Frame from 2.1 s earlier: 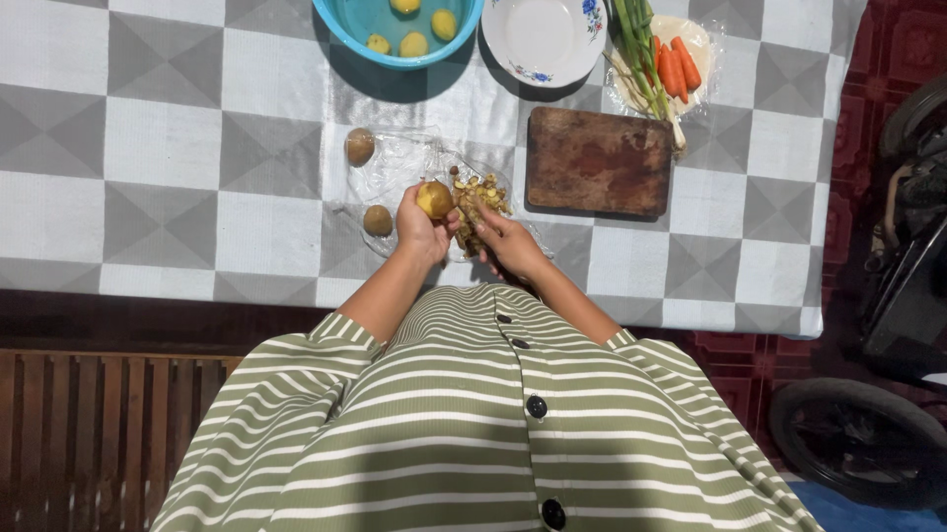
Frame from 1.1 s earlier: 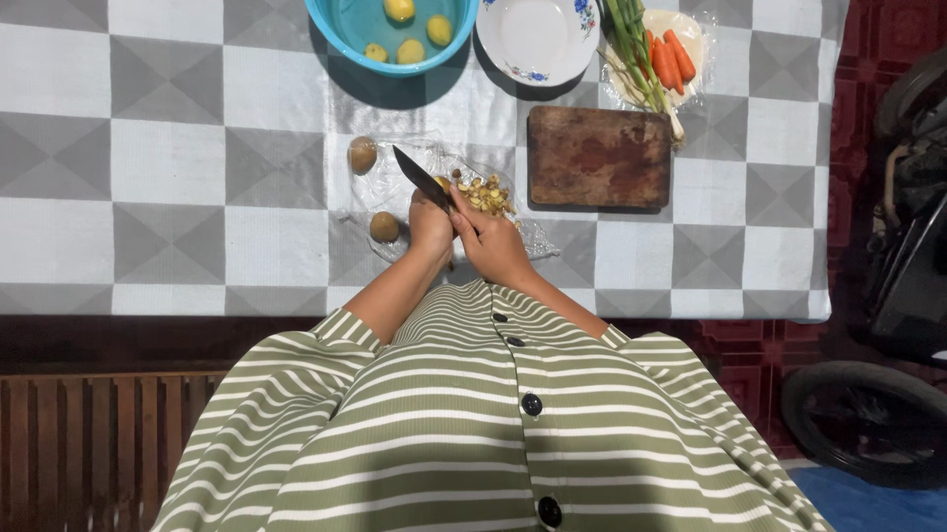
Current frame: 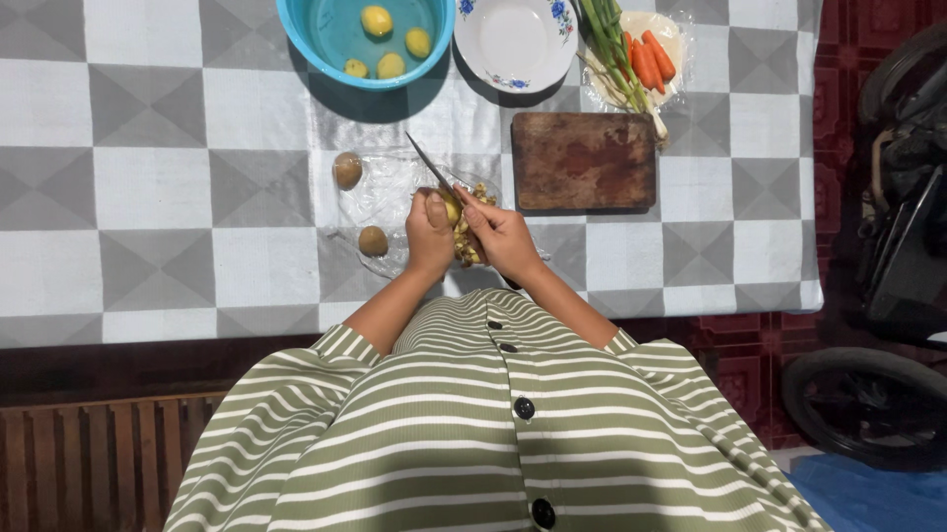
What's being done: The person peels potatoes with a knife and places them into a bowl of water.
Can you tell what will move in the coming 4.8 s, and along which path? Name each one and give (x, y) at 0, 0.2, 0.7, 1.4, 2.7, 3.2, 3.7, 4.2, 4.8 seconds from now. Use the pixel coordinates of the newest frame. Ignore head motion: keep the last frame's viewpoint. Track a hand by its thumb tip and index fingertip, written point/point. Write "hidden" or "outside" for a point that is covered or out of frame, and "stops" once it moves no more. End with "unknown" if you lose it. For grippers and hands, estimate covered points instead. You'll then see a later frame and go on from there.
kitchen knife: (454, 195) (477, 192) (436, 209) (438, 207) (443, 208) (462, 196) (443, 205) (445, 200) (450, 209)
yellow peeled potato: (445, 210) (464, 213) (430, 196) (434, 193) (437, 206) (456, 221) (438, 195) (439, 205) (435, 203)
left hand: (437, 194)/(445, 200) (454, 203)/(463, 205) (404, 183)/(434, 181) (437, 185)/(442, 183) (417, 197)/(430, 198) (445, 209)/(452, 210) (425, 187)/(435, 187) (430, 192)/(435, 189) (419, 188)/(442, 197)
right hand: (469, 211)/(457, 193) (487, 193)/(470, 181) (453, 227)/(445, 195) (451, 227)/(447, 192) (458, 227)/(451, 196) (468, 202)/(455, 201) (459, 224)/(452, 193) (458, 220)/(455, 185) (467, 214)/(464, 242)

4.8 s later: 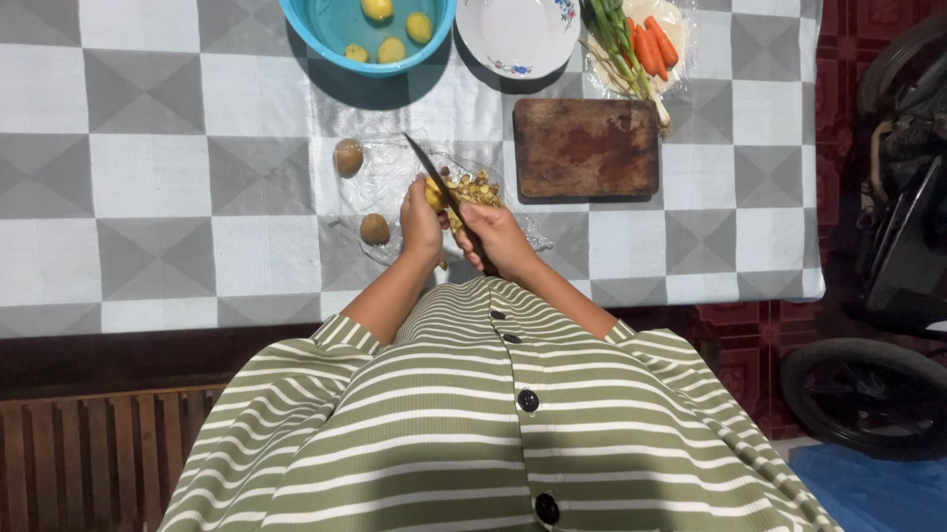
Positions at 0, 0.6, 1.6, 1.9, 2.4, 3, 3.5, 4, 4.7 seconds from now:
kitchen knife: (448, 201) (480, 207) (463, 185) (441, 202) (437, 196) (444, 191) (435, 202) (461, 188) (436, 205)
yellow peeled potato: (434, 195) (438, 201) (455, 203) (434, 189) (430, 192) (431, 193) (430, 193) (445, 205) (429, 192)
left hand: (417, 179)/(440, 189) (419, 189)/(439, 198) (443, 194)/(448, 194) (420, 184)/(430, 180) (418, 179)/(424, 184) (404, 179)/(443, 181) (420, 179)/(427, 184) (426, 189)/(437, 196) (413, 178)/(430, 180)
right hand: (466, 206)/(463, 234) (486, 205)/(484, 230) (470, 186)/(454, 191) (456, 218)/(447, 195) (450, 213)/(445, 184) (455, 210)/(450, 183) (448, 221)/(443, 190) (462, 192)/(450, 206) (447, 225)/(441, 192)

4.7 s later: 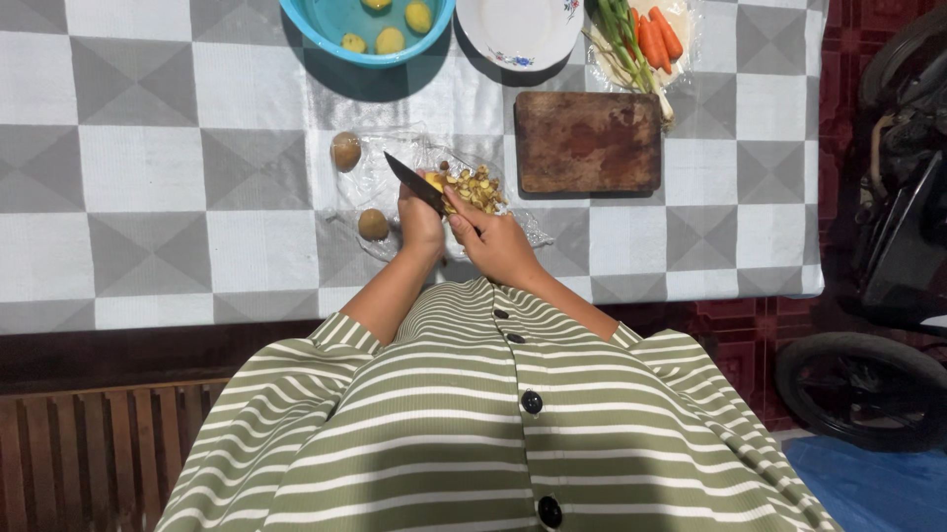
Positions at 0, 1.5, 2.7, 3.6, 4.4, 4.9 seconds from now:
kitchen knife: (440, 201) (443, 200) (445, 188) (485, 215) (452, 201) (447, 192)
left hand: (416, 173)/(432, 175) (416, 158)/(445, 175) (417, 177)/(441, 176) (418, 173)/(445, 168) (437, 183)/(456, 182) (430, 173)/(440, 174)
right hand: (451, 221)/(445, 188) (454, 220)/(448, 187) (457, 207)/(455, 177) (491, 208)/(481, 218) (463, 217)/(458, 188) (457, 210)/(452, 181)

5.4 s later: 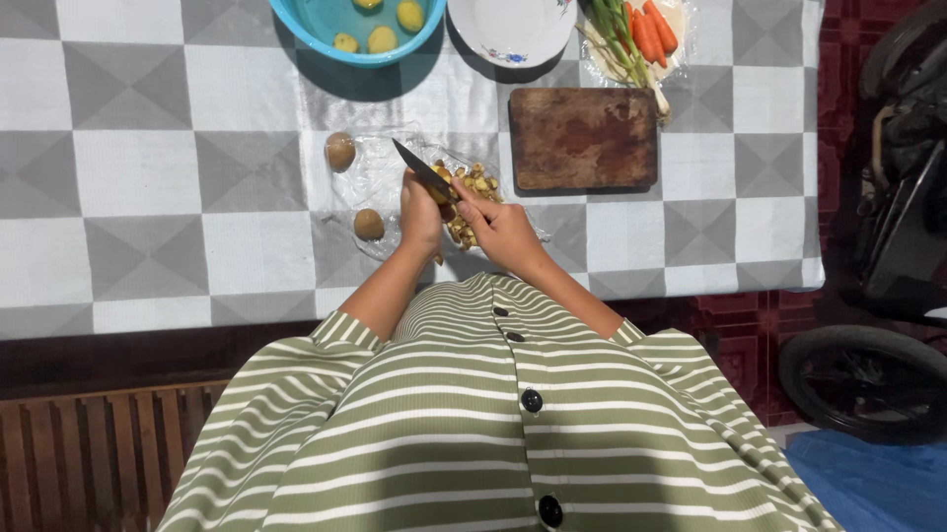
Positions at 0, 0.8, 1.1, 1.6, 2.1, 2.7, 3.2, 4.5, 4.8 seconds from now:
kitchen knife: (447, 191) (474, 187) (481, 186) (454, 191) (445, 206) (445, 207) (452, 194) (470, 202) (443, 206)
yellow peeled potato: (438, 186) (454, 200) (463, 201) (451, 202) (439, 193) (439, 189) (447, 188) (443, 199) (439, 190)
left hand: (409, 167)/(435, 176) (414, 175)/(452, 174) (423, 176)/(455, 172) (430, 186)/(461, 192) (442, 184)/(450, 192) (424, 177)/(446, 184) (428, 182)/(440, 169) (426, 177)/(449, 188) (419, 179)/(439, 176)
right hand: (462, 209)/(455, 187) (467, 195)/(462, 173) (466, 202)/(469, 174) (460, 209)/(457, 182) (458, 229)/(453, 193) (462, 227)/(455, 196) (464, 215)/(463, 181) (480, 198)/(461, 204) (458, 228)/(455, 188)

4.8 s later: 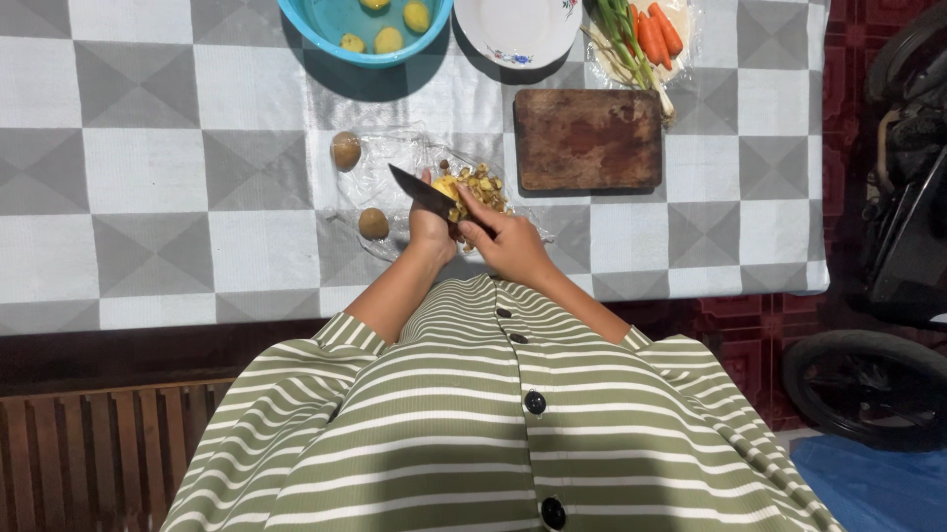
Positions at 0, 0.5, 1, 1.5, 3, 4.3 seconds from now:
kitchen knife: (447, 207) (461, 193) (452, 199) (475, 202) (466, 228) (457, 228)
yellow peeled potato: (442, 191) (457, 211) (445, 188) (443, 193) (379, 52) (407, 35)
brown unpeeled potato: (345, 151) (345, 151) (345, 151) (345, 151) hidden (362, 163)
left hand: (423, 180)/(443, 177) (443, 191)/(460, 186) (445, 176)/(456, 182) (421, 174)/(445, 183) (397, 72)/(367, 32) (377, 174)/(350, 144)
right hand: (462, 228)/(460, 189) (472, 208)/(466, 180) (467, 221)/(460, 189) (485, 202)/(467, 206) (480, 236)/(484, 206) (474, 242)/(480, 215)

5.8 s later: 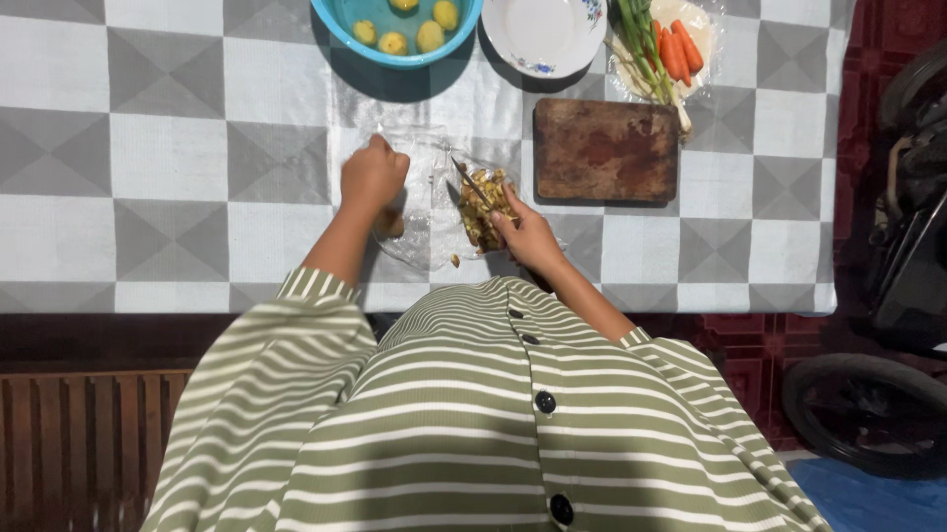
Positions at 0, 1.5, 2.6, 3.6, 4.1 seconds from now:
kitchen knife: (485, 199) (459, 184) (455, 188) (453, 185) (454, 174)
brown unpeeled potato: (385, 160) (454, 180) (450, 179) (449, 181) (439, 184)
left hand: (396, 154)/(384, 153) (444, 160)/(461, 162) (446, 165)/(457, 172) (449, 168)/(458, 178) (437, 173)/(451, 176)
right hand: (494, 217)/(505, 181) (477, 205)/(468, 175) (471, 207)/(462, 179) (466, 210)/(461, 186) (467, 201)/(466, 170)

